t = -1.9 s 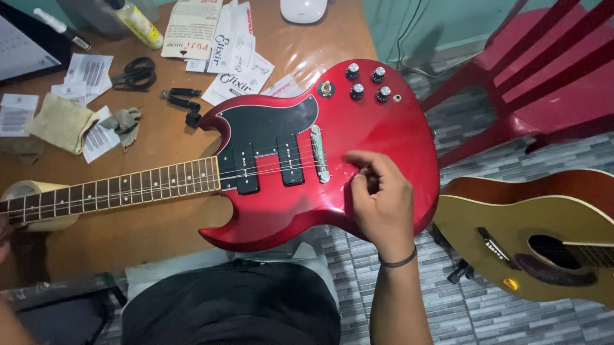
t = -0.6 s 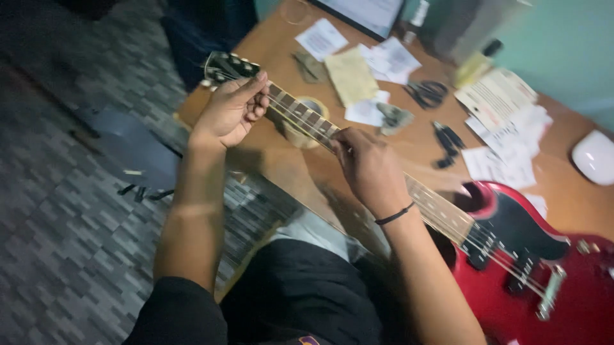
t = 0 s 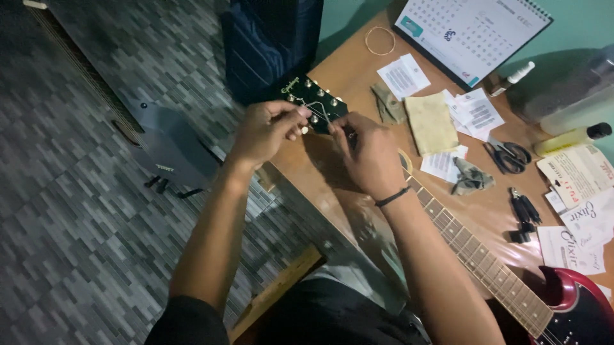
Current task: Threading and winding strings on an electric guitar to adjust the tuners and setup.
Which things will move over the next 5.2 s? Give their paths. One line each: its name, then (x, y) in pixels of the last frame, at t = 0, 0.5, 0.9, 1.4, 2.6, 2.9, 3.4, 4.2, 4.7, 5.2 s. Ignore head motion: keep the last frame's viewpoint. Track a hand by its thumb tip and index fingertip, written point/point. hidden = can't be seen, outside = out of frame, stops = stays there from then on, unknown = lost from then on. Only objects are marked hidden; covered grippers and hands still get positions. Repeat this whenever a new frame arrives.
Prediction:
metal guitar string: (320, 108) (309, 102) (308, 104) (315, 99) (314, 105) stops
left hand: (305, 111)/(305, 115) (302, 108)/(305, 101) (302, 112)/(300, 88) (295, 99)/(298, 87) (287, 102)/(288, 97) (294, 118)/(294, 111) (304, 122)/(308, 115) (300, 119)/(307, 113) stops
right hand: (334, 125)/(334, 127) (308, 100)/(312, 100) (309, 99)/(309, 101) (320, 91)/(321, 95) (321, 96)/(322, 100) stops

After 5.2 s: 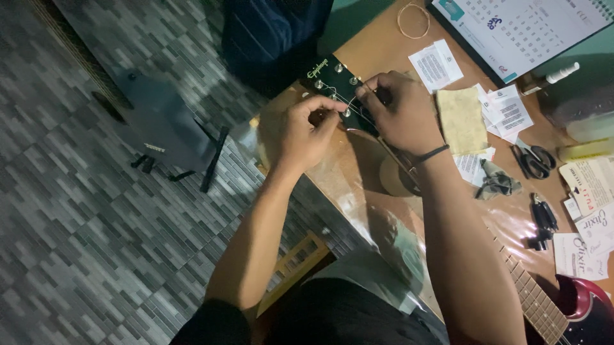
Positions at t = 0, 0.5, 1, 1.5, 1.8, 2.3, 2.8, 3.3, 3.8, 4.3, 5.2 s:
metal guitar string: (352, 99) (354, 98) (353, 98) (353, 98) (353, 98) (354, 101) (351, 105) (355, 104) (356, 108) (358, 111) (362, 112)
left hand: (334, 112)/(344, 108) (333, 109)/(344, 108) (333, 109)/(343, 108) (333, 108)/(345, 106) (333, 108)/(345, 106) (336, 115)/(343, 109) (344, 123)/(348, 109) (344, 115)/(344, 117) (348, 124)/(339, 127) (349, 117)/(347, 120) (346, 122)/(349, 119)
right hand: (367, 88)/(364, 92) (368, 85)/(368, 97) (367, 86)/(363, 94) (364, 87)/(361, 93) (366, 87)/(364, 95) (366, 91)/(363, 91) (356, 93)/(357, 96) (368, 104)/(362, 98) (369, 102)/(369, 93) (370, 108)/(372, 104) (377, 120)/(377, 109)

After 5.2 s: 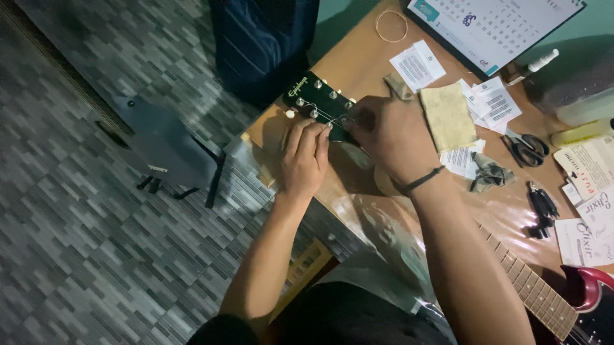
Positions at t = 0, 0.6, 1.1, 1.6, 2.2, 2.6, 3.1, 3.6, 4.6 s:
metal guitar string: (340, 118) (334, 137) (339, 134) (350, 136) (342, 130) (342, 132) (335, 145) (340, 145) (342, 140)
left hand: (324, 129)/(328, 126) (327, 139)/(325, 131) (322, 129)/(328, 128) (326, 134)/(331, 130) (323, 133)/(325, 132) (327, 135)/(329, 133) (329, 135)/(328, 133) (333, 126)/(325, 135) (312, 153)/(317, 132)
right hand: (355, 124)/(354, 114) (344, 122)/(341, 118) (353, 127)/(347, 123) (377, 162)/(380, 157) (355, 144)/(351, 137) (357, 151)/(345, 139) (330, 156)/(333, 153) (337, 153)/(332, 152) (329, 137)/(314, 144)

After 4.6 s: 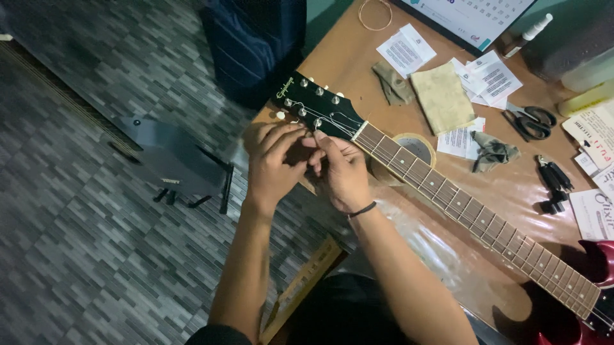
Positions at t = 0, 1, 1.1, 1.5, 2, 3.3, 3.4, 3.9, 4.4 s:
metal guitar string: (331, 135) (330, 132) (329, 130) (321, 125) (321, 123) (325, 139) (329, 139) (331, 140) (334, 141)
left hand: (304, 151)/(305, 130) (312, 133)/(311, 132) (314, 129)/(312, 132) (310, 129)/(311, 136) (315, 131)/(315, 135) (299, 129)/(296, 131) (300, 124)/(296, 127) (304, 129)/(303, 128) (304, 128)/(303, 128)
right hand: (317, 134)/(304, 142) (323, 145)/(310, 150) (324, 145)/(316, 141) (334, 126)/(335, 122) (328, 117)/(326, 116) (312, 167)/(313, 164) (308, 155)/(304, 151) (307, 139)/(307, 147) (307, 140)/(308, 149)

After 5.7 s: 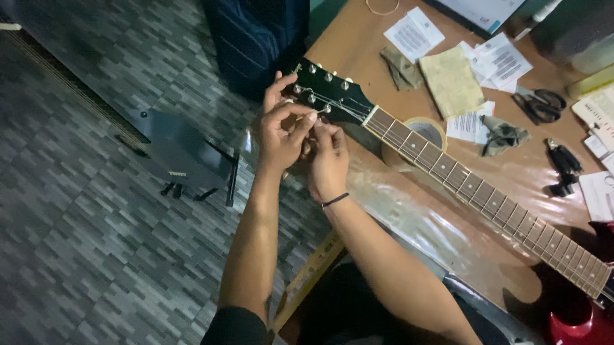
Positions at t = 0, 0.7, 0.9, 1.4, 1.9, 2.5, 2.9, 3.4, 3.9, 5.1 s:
right hand: (319, 125)/(316, 133) (315, 129)/(308, 133) (316, 129)/(307, 131) (320, 127)/(310, 132) (318, 128)/(310, 134) (317, 126)/(303, 133) (318, 124)/(311, 132) (317, 123)/(308, 133) (314, 123)/(310, 131) (303, 154)/(297, 158)

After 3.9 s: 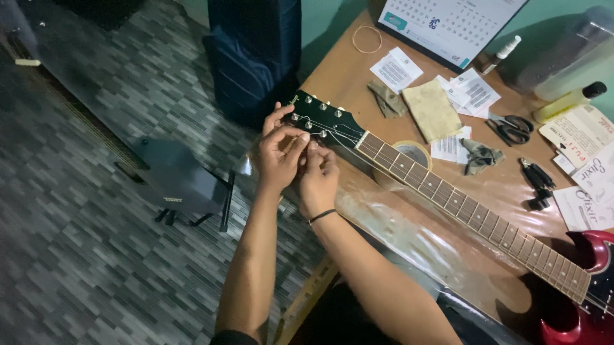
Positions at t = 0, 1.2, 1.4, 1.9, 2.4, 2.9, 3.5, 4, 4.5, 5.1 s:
metal guitar string: (341, 149) (342, 151) (341, 152) (330, 137) (324, 134) (322, 135) (346, 147) (343, 141) stops
right hand: (312, 145)/(308, 153) (303, 174)/(297, 177) (355, 180)/(356, 191) (350, 147)/(345, 142) (334, 133)/(338, 132) (321, 138)/(329, 137) (376, 168)/(377, 163) (384, 167)/(389, 160) (382, 169)/(387, 159) (328, 161)/(321, 163)

